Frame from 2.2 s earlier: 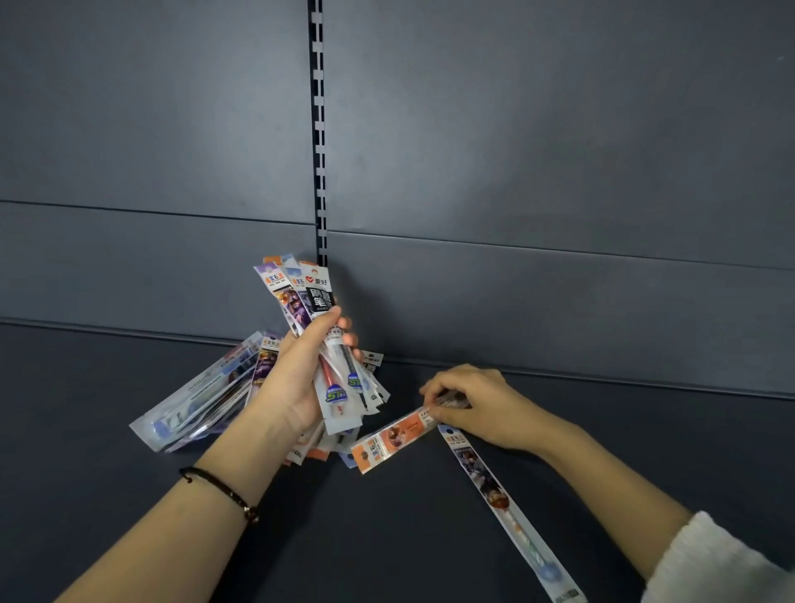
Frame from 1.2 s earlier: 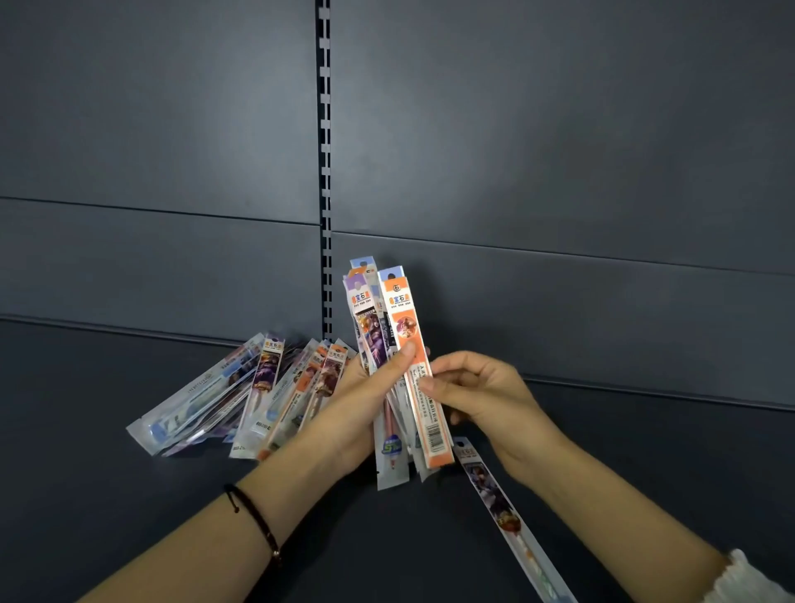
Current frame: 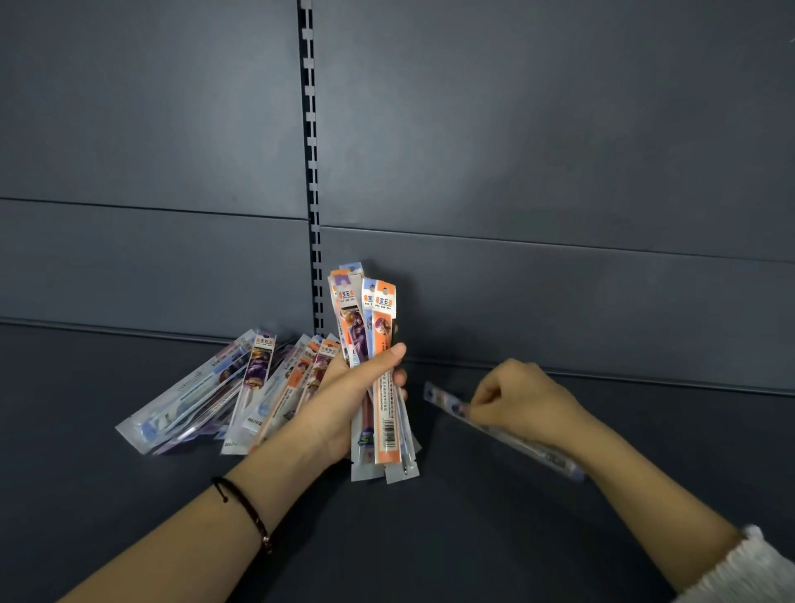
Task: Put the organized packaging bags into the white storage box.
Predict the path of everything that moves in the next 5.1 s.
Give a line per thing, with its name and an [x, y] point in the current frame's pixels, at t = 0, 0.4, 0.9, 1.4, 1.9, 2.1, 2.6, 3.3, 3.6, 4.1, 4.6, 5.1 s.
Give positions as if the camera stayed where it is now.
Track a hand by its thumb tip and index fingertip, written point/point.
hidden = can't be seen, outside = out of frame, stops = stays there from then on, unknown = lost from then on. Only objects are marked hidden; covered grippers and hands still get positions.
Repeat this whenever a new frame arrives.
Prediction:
bunch of colorful pen refill packets: [369, 373] [394, 372] [443, 338] [445, 364] [440, 360] [349, 311] [277, 375] [249, 382] [255, 380] [244, 383] [228, 364] [203, 342]
orange pen refill packet: [385, 370] [414, 375] hidden hidden hidden hidden hidden hidden hidden hidden hidden hidden
blue and clear pen refill packet: [502, 431] [441, 361] [451, 362] [463, 364] [456, 363] [362, 314] hidden hidden hidden hidden hidden hidden
pile of assorted pen refill packets: [241, 393] [241, 393] [241, 393] [241, 393] [241, 393] [241, 393] [241, 393] [82, 415] [96, 406] [80, 393] [5, 364] outside
left hand: [412, 350]/[402, 342] [433, 353]/[438, 338] [472, 376]/[473, 325] [475, 410]/[480, 381] [464, 403]/[460, 338] [371, 336]/[353, 283] [294, 376]/[262, 304] [238, 312]/[247, 336] [267, 317]/[269, 348] [273, 322]/[258, 326] [263, 317]/[257, 327] [219, 314]/[209, 284]
right hand: [461, 411]/[478, 422] [445, 327]/[434, 323] [407, 301]/[469, 204] [428, 273]/[429, 266] [433, 270]/[433, 248] [421, 281]/[423, 254] [342, 346]/[330, 327] [289, 357]/[313, 352] [263, 373]/[277, 359] [260, 375]/[279, 320] [218, 362]/[223, 311] [218, 333]/[278, 257]

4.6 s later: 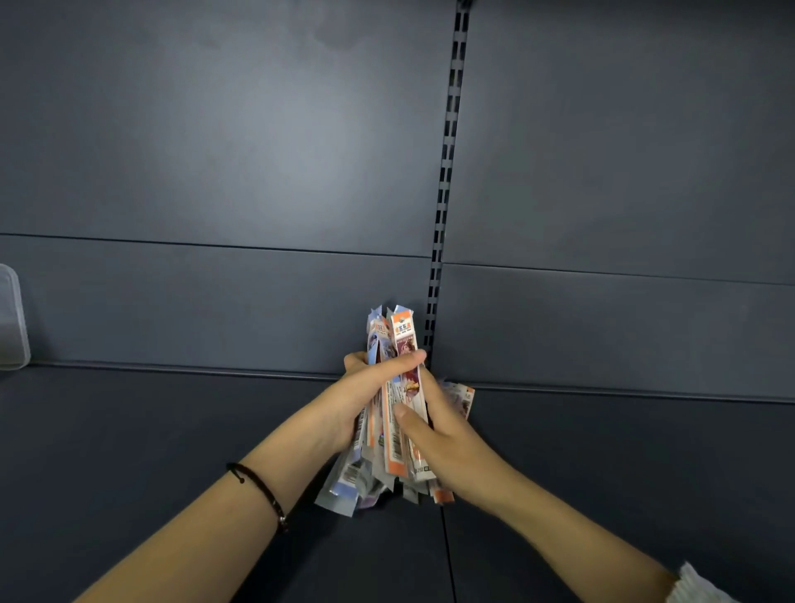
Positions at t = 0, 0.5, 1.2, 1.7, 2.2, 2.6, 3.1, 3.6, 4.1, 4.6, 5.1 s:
bunch of colorful pen refill packets: [391, 404] [366, 384] [383, 382] [346, 337] [353, 362] [348, 357] [368, 362] [229, 368] outside outside outside
pile of assorted pen refill packets: [389, 429] [373, 403] [380, 402] [337, 355] [346, 374] [341, 367] [364, 374] [207, 384] outside outside outside
left hand: [426, 356]/[393, 364] [380, 355]/[352, 324] [412, 406]/[411, 349] [375, 361]/[369, 286] [405, 410]/[374, 331] [388, 404]/[382, 363] [404, 400]/[406, 352] [301, 407]/[297, 368] outside outside outside
right hand: [394, 403]/[388, 352] [397, 375]/[445, 298] [404, 332]/[393, 346] [324, 292]/[390, 210] [340, 310]/[394, 235] [331, 310]/[376, 239] [375, 299]/[403, 258] [268, 300]/[326, 235] outside outside outside

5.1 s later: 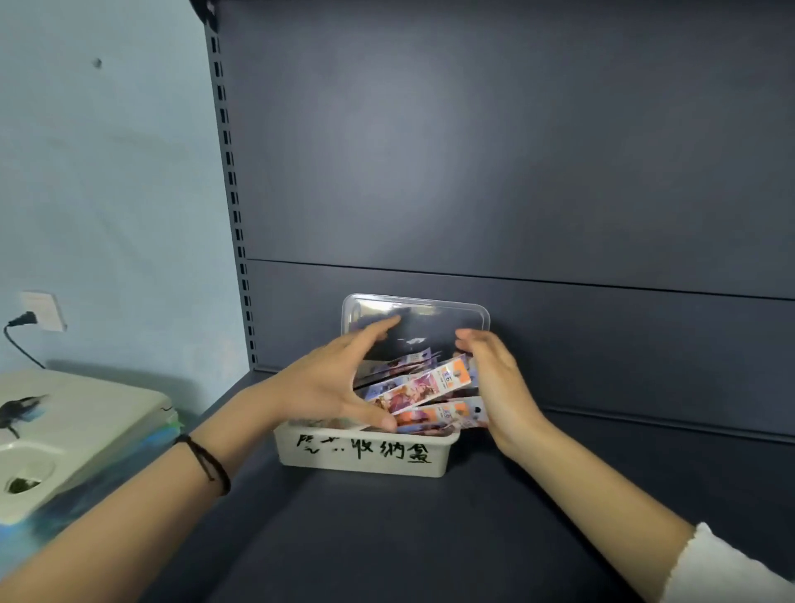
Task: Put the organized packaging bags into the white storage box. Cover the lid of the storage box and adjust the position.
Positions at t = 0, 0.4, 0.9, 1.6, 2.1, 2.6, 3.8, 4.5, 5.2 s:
bunch of colorful pen refill packets: [416, 395] [386, 399] [391, 398] [411, 414] [396, 405] [394, 404] [388, 411] stops
pile of assorted pen refill packets: [416, 398] [374, 400] [375, 400] [400, 412] [383, 404] [367, 403] [578, 444] hidden hidden
left hand: [403, 426]/[405, 319] [347, 362]/[351, 347] [374, 357]/[390, 334] [406, 418]/[426, 401] [381, 410]/[406, 384] [370, 405]/[378, 405] outside outside outside
right hand: [467, 337]/[452, 334] [450, 342]/[437, 338] [437, 340]/[418, 343] [449, 365]/[433, 363] [419, 416]/[420, 421] [411, 394]/[407, 393] outside outside outside

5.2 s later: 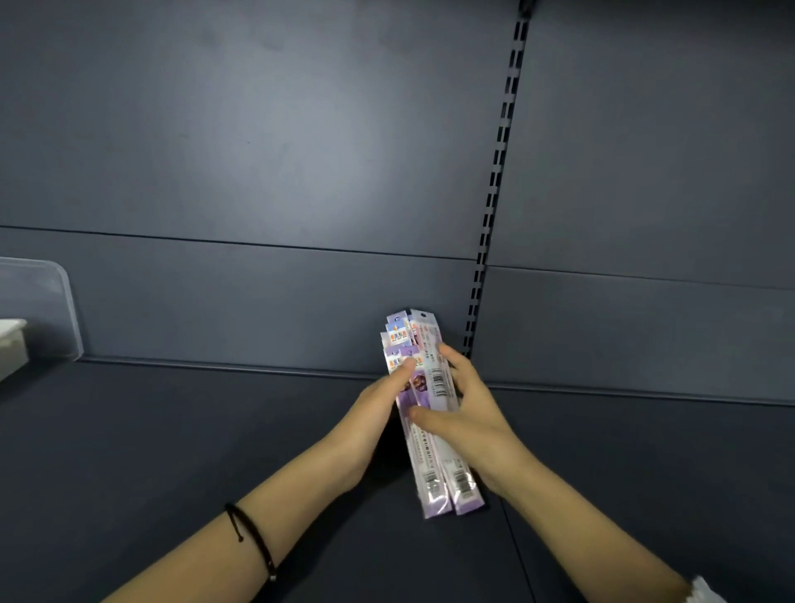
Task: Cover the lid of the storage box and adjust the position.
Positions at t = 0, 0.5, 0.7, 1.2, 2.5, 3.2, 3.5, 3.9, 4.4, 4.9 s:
small bunch of purple refill packets: [430, 410] [396, 403] [384, 364] [415, 400] outside outside outside outside outside outside
left hand: [419, 361]/[443, 371] [413, 366]/[414, 343] [413, 353]/[404, 307] [451, 419]/[449, 412] outside outside outside outside outside outside
right hand: [409, 415]/[427, 348] [391, 406]/[426, 329] [412, 370]/[425, 314] [415, 292]/[394, 288] outside outside outside outside outside [27, 294]/[28, 290]

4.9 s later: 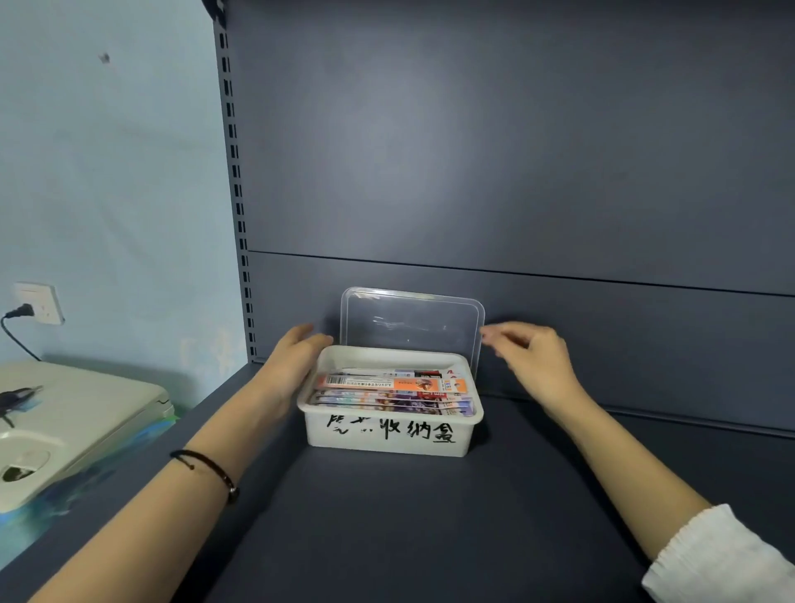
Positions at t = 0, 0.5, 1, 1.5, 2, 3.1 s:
clear plastic lid: [411, 329] [403, 331] [397, 327] [396, 381] [392, 382] [404, 383]
left hand: [331, 338]/[320, 324] [340, 302]/[339, 299] [301, 302]/[319, 293] [329, 366]/[324, 346] [330, 354]/[334, 350] [322, 349]/[330, 366]
right hand: [487, 333]/[478, 329] [470, 316]/[472, 297] [480, 320]/[471, 302] [479, 363]/[463, 359] [456, 359]/[450, 355] [467, 366]/[461, 358]

